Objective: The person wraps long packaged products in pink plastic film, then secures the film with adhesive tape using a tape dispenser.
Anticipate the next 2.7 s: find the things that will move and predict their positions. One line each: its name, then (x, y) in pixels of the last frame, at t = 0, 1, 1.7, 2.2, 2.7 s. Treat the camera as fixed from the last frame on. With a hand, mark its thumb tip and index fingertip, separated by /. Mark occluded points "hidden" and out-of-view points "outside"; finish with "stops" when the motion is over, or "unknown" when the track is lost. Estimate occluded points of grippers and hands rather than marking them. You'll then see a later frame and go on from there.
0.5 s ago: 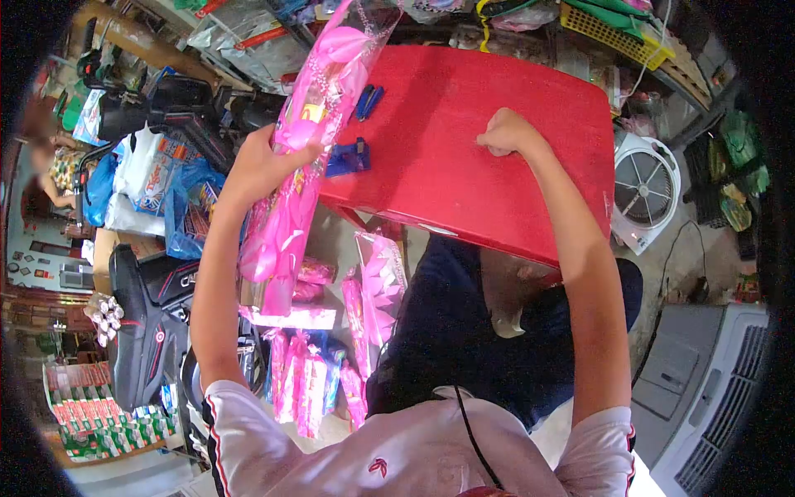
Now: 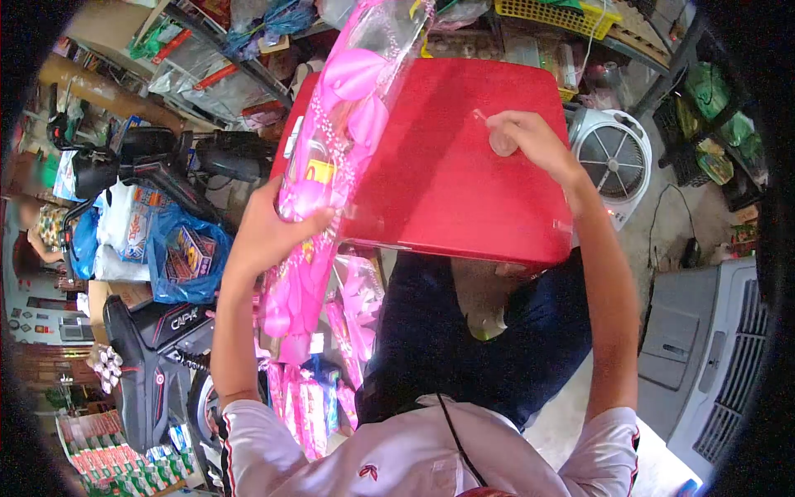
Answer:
long pink film-wrapped package: (325, 168) (407, 182) (404, 193) (398, 191) (405, 197)
small clear tape roll: (502, 142) (521, 143) (504, 150) stops
strip of clear tape: (479, 117) (509, 132) (448, 240) (447, 233) (439, 235)
left hand: (328, 213)/(313, 186) (411, 238)/(394, 212) (401, 241)/(393, 218) (398, 239)/(389, 215) (386, 239)/(386, 216)
right hand: (492, 125)/(491, 134) (524, 142)/(525, 130) (465, 228)/(453, 246) (471, 232)/(467, 237) (463, 231)/(460, 235)

